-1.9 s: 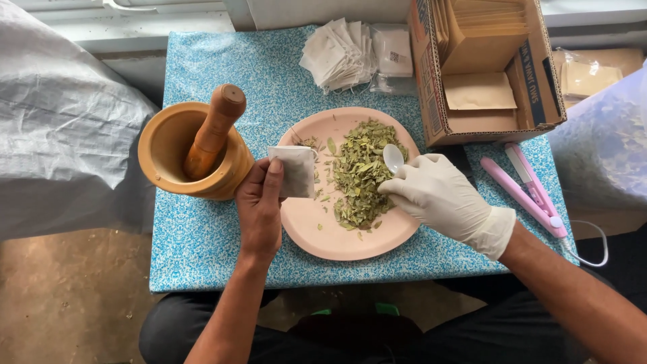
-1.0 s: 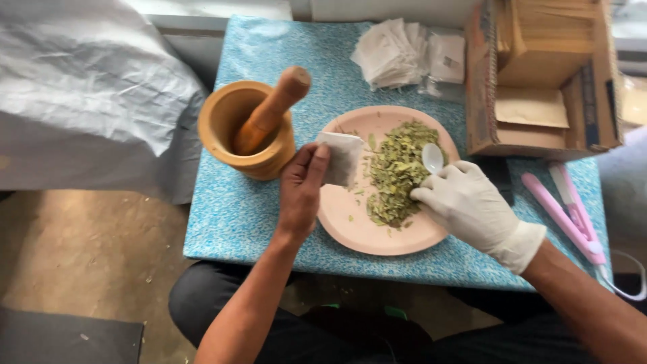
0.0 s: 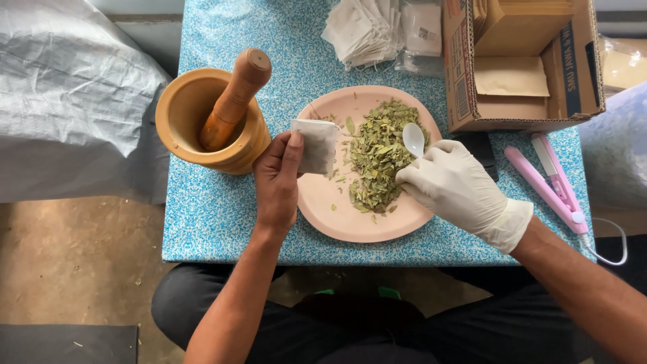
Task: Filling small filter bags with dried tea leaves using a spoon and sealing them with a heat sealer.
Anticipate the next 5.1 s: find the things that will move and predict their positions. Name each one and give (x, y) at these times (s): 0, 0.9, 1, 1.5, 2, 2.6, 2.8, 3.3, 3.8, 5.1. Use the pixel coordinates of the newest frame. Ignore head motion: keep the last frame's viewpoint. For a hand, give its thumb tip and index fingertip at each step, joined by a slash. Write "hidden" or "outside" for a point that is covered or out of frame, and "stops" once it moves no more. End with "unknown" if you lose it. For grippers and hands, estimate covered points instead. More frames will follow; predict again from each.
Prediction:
white filter bag filled with tea leaves: (315, 147) (325, 144) (324, 142) (332, 142) (347, 152) (347, 142) (341, 137) (361, 161) (359, 143) (378, 155)
white plastic spoon: (417, 150) (440, 176) stops
left hand: (293, 141)/(309, 137) (301, 143)/(318, 133) (300, 141)/(317, 131) (310, 139)/(329, 131) (343, 148)/(332, 144) (343, 138)/(338, 134) (338, 137)/(332, 131) (336, 140)/(355, 117) (358, 155)/(346, 136) (355, 141)/(357, 132)
right hand: (401, 181)/(407, 180) (331, 112)/(333, 108) (327, 107)/(323, 106) (350, 125)/(345, 122) (359, 132)/(349, 126) (367, 140)/(347, 112) (365, 129)/(348, 103) (372, 133)/(354, 131) (370, 154)/(372, 130) (408, 148)/(403, 127)

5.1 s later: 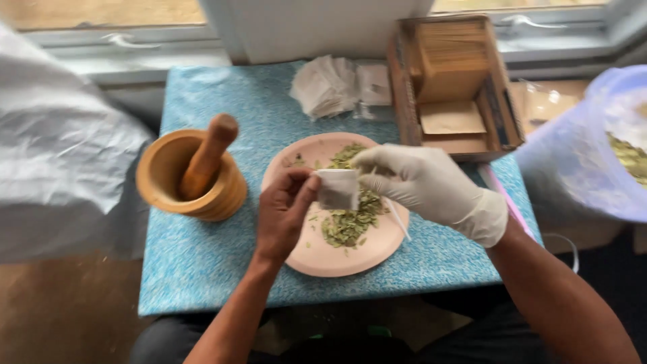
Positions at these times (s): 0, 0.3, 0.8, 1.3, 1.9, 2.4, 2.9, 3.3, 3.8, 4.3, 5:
white filter bag filled with tea leaves: (338, 189) (318, 179) (311, 178) (312, 182) (312, 181) (313, 181) (317, 182) (339, 186) (405, 178) (353, 163) (422, 186)
left hand: (316, 179)/(318, 171) (298, 172)/(301, 167) (288, 172)/(289, 169) (289, 176)/(290, 174) (290, 176)/(291, 173) (290, 176)/(291, 174) (296, 176)/(296, 173) (317, 182)/(321, 177) (381, 171)/(386, 164) (332, 157)/(333, 153) (407, 179)/(407, 172)
right hand: (359, 180)/(354, 163) (494, 161)/(481, 154) (468, 198)/(456, 186) (470, 212)/(460, 201) (469, 207)/(458, 198) (463, 208)/(450, 198) (465, 204)/(450, 196) (498, 191)/(491, 182) (491, 187)/(474, 172) (467, 217)/(454, 203) (447, 196)/(449, 170)

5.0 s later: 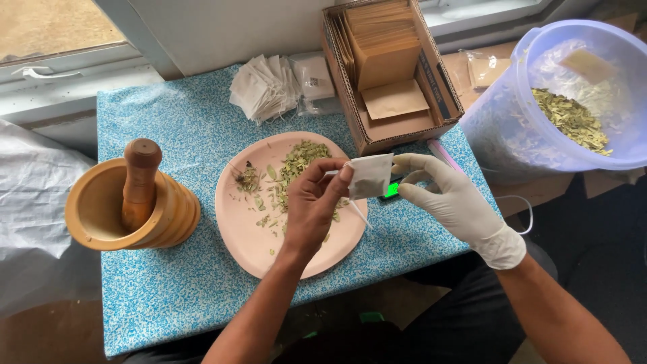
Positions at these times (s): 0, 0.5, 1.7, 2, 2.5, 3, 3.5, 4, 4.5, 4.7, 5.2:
white filter bag filled with tea leaves: (369, 176) (411, 157) (390, 184) (395, 176) (395, 158) stops
left hand: (351, 171)/(352, 164) (339, 163)/(335, 147) (368, 182)/(373, 168) (359, 175)/(359, 154) (291, 204)/(294, 185) (283, 209)/(286, 190) (259, 225)/(266, 209) (253, 217)/(257, 203) stops
right hand: (394, 182)/(394, 155) (425, 164)/(424, 158) (415, 196)/(418, 167) (423, 180)/(407, 169) (416, 162)/(401, 153) (426, 159)/(418, 151) (464, 187)/(465, 183) (431, 204)/(429, 205) (433, 204)/(427, 202) (436, 199)/(426, 199) (444, 182)/(465, 155)

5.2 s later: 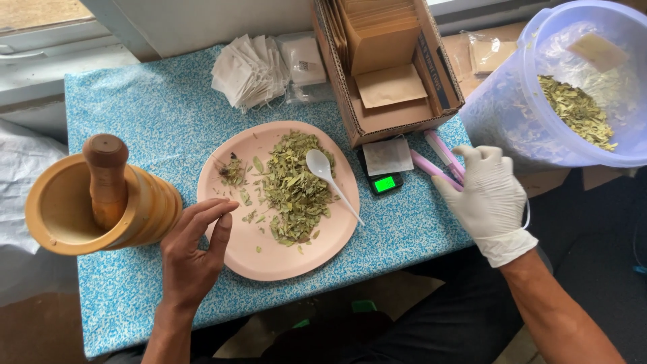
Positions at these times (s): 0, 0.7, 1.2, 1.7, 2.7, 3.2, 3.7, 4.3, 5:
white filter bag filled with tea leaves: (388, 157) (388, 157) (388, 157) (388, 157) (388, 157) (388, 157) (402, 155) (310, 210) (316, 208)
pink heat sealer: (448, 168) (450, 169) (437, 183) stops
left hand: (228, 219)/(233, 204) (229, 220)/(233, 205) (235, 209)/(242, 196) (231, 203)/(244, 193) (230, 204)/(242, 195) (232, 203)/(244, 194) (250, 206)/(261, 197) (297, 221)/(297, 200) (291, 215)/(293, 208)
right hand: (437, 178)/(460, 150) (440, 176)/(466, 144) (429, 175)/(413, 175) (422, 176)/(409, 160) (416, 176)/(401, 157) (416, 174)/(400, 156) (427, 153)/(407, 156) (323, 207)/(314, 209) (315, 218)/(315, 193)

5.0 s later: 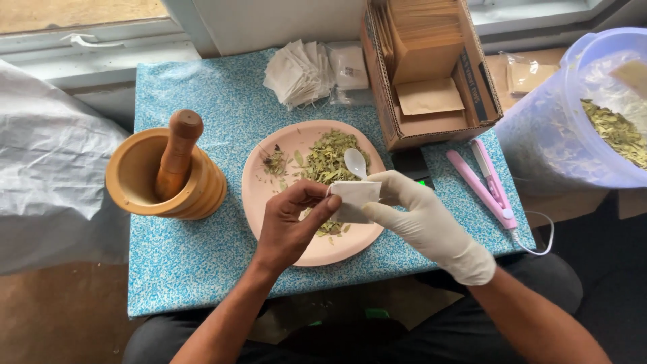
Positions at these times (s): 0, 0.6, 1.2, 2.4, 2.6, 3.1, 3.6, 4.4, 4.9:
white filter bag filled with tea leaves: (354, 201) (346, 210) (324, 195) (321, 190) stops
pink heat sealer: (485, 184) (485, 184) (485, 184) (485, 184) (490, 166) (484, 173) stops
left hand: (336, 202)/(337, 196) (332, 219)/(337, 191) (310, 206)/(304, 170) (307, 201)/(295, 159) stops
right hand: (356, 208)/(356, 187) (345, 199)/(343, 194) (467, 184)/(453, 175) (453, 191)/(447, 173) (475, 178)/(503, 150) (477, 188)/(484, 164) (443, 203)/(433, 187) (470, 193)/(499, 151) (461, 190)/(460, 168)

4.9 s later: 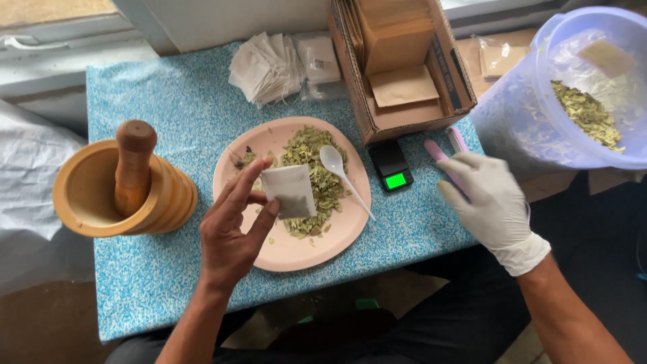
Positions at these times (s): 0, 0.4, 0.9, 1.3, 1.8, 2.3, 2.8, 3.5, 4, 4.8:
white filter bag filled with tea leaves: (289, 192) (291, 192) (292, 195) (292, 196) (291, 195) (294, 194) (289, 194) (291, 192) (290, 191) (304, 197)
pink heat sealer: (453, 157) (453, 157) (453, 157) (453, 157) (453, 157) (453, 157) (460, 163) (461, 161) (459, 164) (463, 187)
left hand: (276, 204)/(260, 162) (277, 205)/(259, 162) (276, 207)/(258, 164) (277, 207)/(259, 164) (277, 208)/(258, 165) (280, 206)/(260, 162) (277, 205)/(261, 163) (279, 204)/(263, 163) (277, 203)/(261, 163) (293, 206)/(283, 168)
right hand: (438, 180)/(436, 158) (405, 194)/(401, 171) (429, 186)/(422, 166) (415, 185)/(408, 169) (428, 189)/(420, 173) (422, 192)/(415, 177) (445, 168)/(461, 148) (418, 195)/(420, 174) (446, 163)/(485, 129) (463, 202)/(430, 174)

